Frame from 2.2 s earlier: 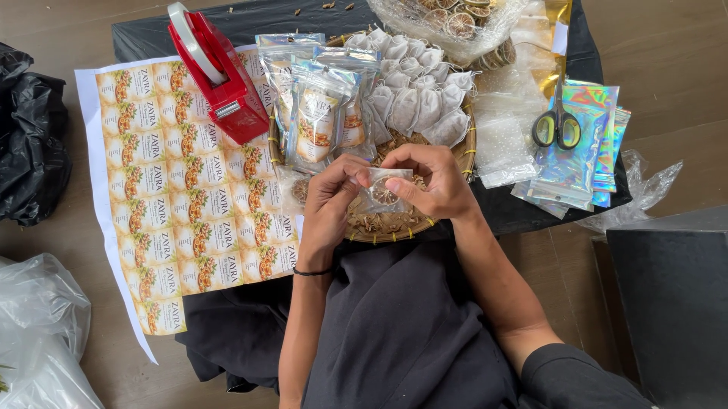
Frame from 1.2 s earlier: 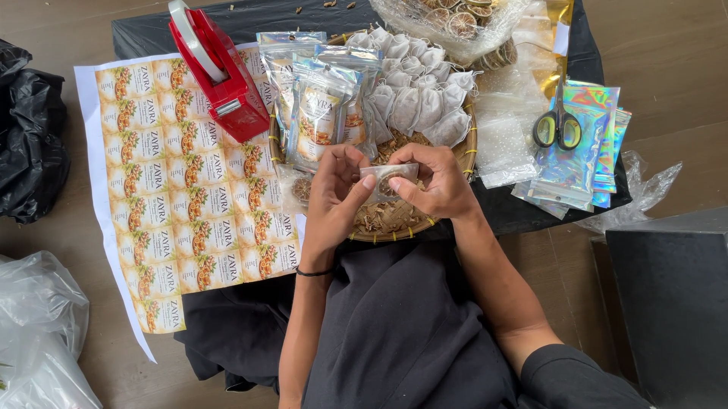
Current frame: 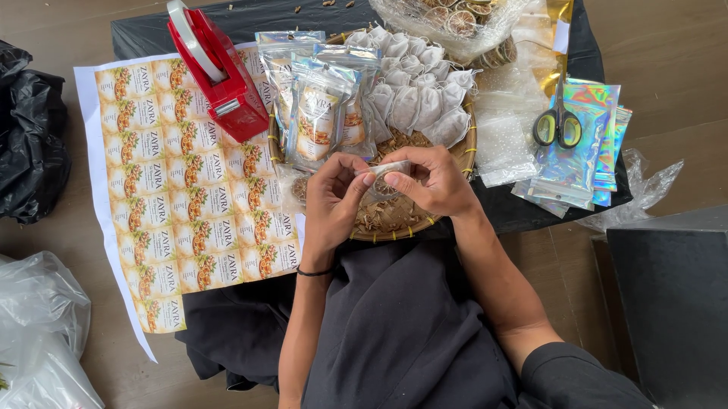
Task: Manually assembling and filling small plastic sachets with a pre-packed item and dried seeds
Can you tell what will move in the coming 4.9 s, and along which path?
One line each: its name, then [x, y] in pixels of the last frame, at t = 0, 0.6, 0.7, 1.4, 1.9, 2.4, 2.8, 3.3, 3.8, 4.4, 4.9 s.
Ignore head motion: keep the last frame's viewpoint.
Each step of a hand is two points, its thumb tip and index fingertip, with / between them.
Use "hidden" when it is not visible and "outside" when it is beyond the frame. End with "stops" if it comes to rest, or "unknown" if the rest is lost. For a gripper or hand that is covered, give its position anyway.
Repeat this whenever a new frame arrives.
left hand: [371, 172]/[369, 172] [360, 165]/[359, 162] [359, 164]/[358, 162] [364, 170]/[359, 164] [289, 158]/[289, 160] [199, 95]/[212, 106] [206, 80]/[221, 107] [203, 78]/[209, 101] [201, 96]/[210, 121] [204, 102]/[227, 133] [224, 112]/[232, 144]
right hand: [387, 176]/[377, 173] [393, 162]/[372, 162] [396, 161]/[373, 161] [389, 176]/[378, 165] [398, 164]/[390, 155] stops

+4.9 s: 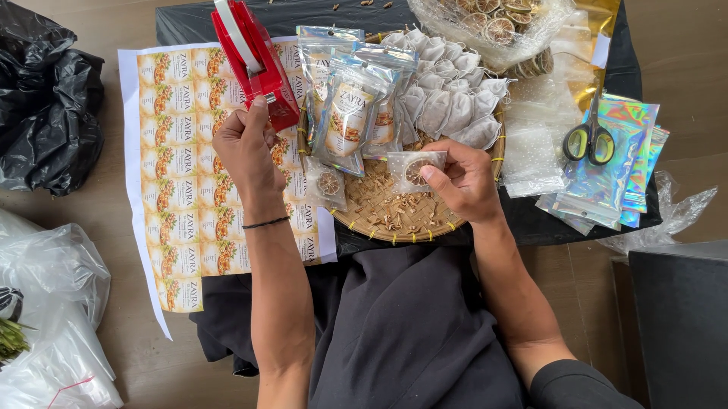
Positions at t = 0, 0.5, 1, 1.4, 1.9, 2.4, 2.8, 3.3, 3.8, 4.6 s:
strip of clear adhesive tape: [255, 89] [262, 99] [262, 100] [263, 101] [261, 101] [263, 102] [264, 112] [375, 151] [406, 151] hidden
left hand: [260, 100]/[265, 133] [270, 109]/[274, 137] [271, 110]/[278, 135] [272, 111]/[280, 132] [267, 107]/[276, 127] [273, 112]/[279, 130] [272, 120]/[276, 136] [359, 146]/[357, 164] [424, 183]/[410, 185] [416, 181]/[404, 184]
right hand: [424, 169]/[418, 160] [424, 169]/[418, 160] [424, 169]/[417, 160] [424, 170]/[418, 160] [424, 169]/[417, 160] [424, 169]/[418, 160] [424, 169]/[418, 160] [425, 163]/[418, 154] [423, 162]/[421, 143] [423, 169]/[422, 150]

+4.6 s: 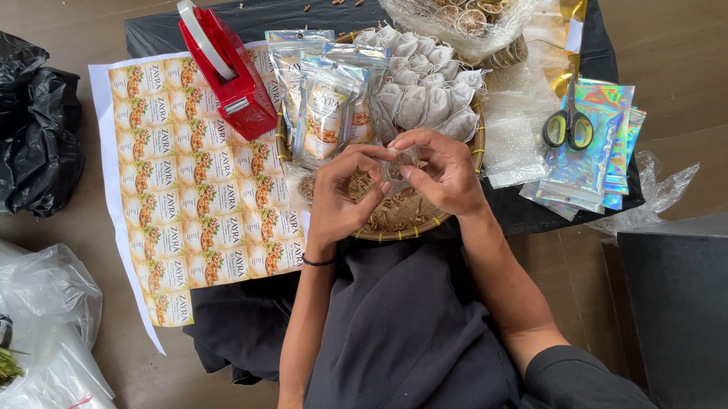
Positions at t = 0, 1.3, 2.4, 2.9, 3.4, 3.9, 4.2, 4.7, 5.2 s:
small clear sachet with dried citrus slice: [398, 166] [406, 172] [395, 153] [393, 150] [393, 153] [396, 156] [392, 160] [398, 163] [399, 162]
left hand: [393, 180]/[382, 185] [391, 193]/[396, 181] [383, 174]/[384, 161] [386, 171]/[383, 161] [388, 171]/[383, 165] [393, 176]/[385, 171] [365, 156]/[374, 154] [382, 156]/[381, 178] [390, 163]/[376, 184]
right hand: [402, 167]/[399, 149] [409, 171]/[398, 148] [414, 151]/[418, 149] [415, 152]/[422, 151] [416, 149]/[431, 143] [408, 155]/[424, 143] [404, 156]/[419, 147] stops

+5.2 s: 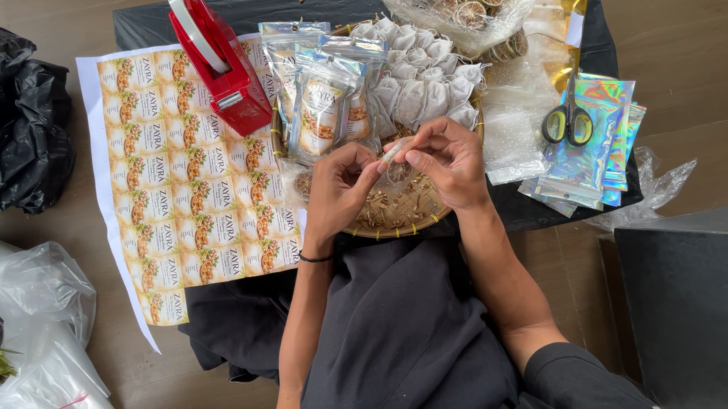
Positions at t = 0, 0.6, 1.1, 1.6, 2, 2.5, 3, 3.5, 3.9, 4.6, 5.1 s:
small clear sachet with dried citrus slice: [397, 158] [397, 159] [398, 156] [389, 145] [392, 146] [395, 152] [396, 155] [397, 156] [397, 157] [397, 159] [388, 148]
left hand: [387, 159]/[374, 180] [389, 164]/[374, 180] [389, 168]/[375, 180] [382, 157]/[372, 171] [384, 159]/[372, 172] [384, 163]/[373, 175] [385, 165]/[374, 176] [385, 166]/[374, 177] [385, 168]/[373, 177] [385, 167]/[372, 178] [373, 157]/[363, 170]
right hand: [401, 153]/[415, 143] [403, 151]/[414, 140] [406, 149]/[419, 138] [397, 164]/[416, 146] [399, 166]/[417, 147] [418, 139]/[445, 116] [411, 143]/[450, 112] [414, 142]/[456, 106] [412, 142]/[452, 104] [417, 140]/[458, 101] [415, 158]/[429, 137]

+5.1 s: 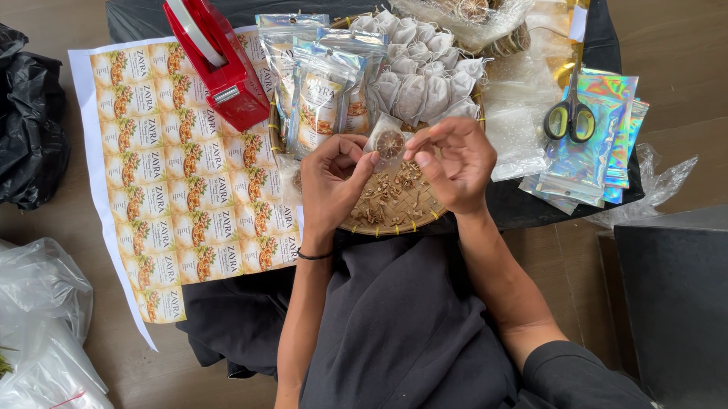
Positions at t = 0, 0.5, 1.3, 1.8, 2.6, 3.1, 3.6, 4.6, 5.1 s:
small clear sachet with dried citrus slice: [388, 143] [387, 138] [388, 138] [387, 139] [386, 140] [387, 142] [389, 147] [395, 154] [397, 156]
left hand: [373, 153]/[363, 166] [374, 151]/[364, 163] [380, 153]/[367, 166] [382, 153]/[371, 166] [383, 165]/[372, 167] [383, 166]/[372, 168] [387, 169]/[376, 170] [385, 179]/[376, 177] [384, 180]/[375, 180]
right hand: [416, 154]/[430, 132] [389, 165]/[404, 147] [388, 164]/[400, 147] [386, 164]/[396, 148] [389, 163]/[399, 145] [394, 157]/[397, 149] [402, 151]/[397, 153] [404, 141]/[404, 143] [401, 142]/[399, 143]

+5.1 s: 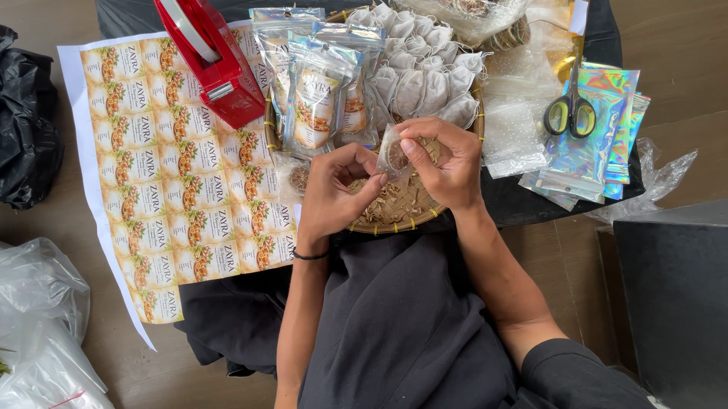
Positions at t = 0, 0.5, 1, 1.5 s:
left hand: [383, 178]/[374, 178] [383, 181]/[374, 181] [382, 162]/[372, 160] [390, 156]/[378, 138]
right hand: [400, 139]/[398, 140] [402, 139]/[405, 134] [426, 131]/[430, 125] [418, 133]/[417, 128]

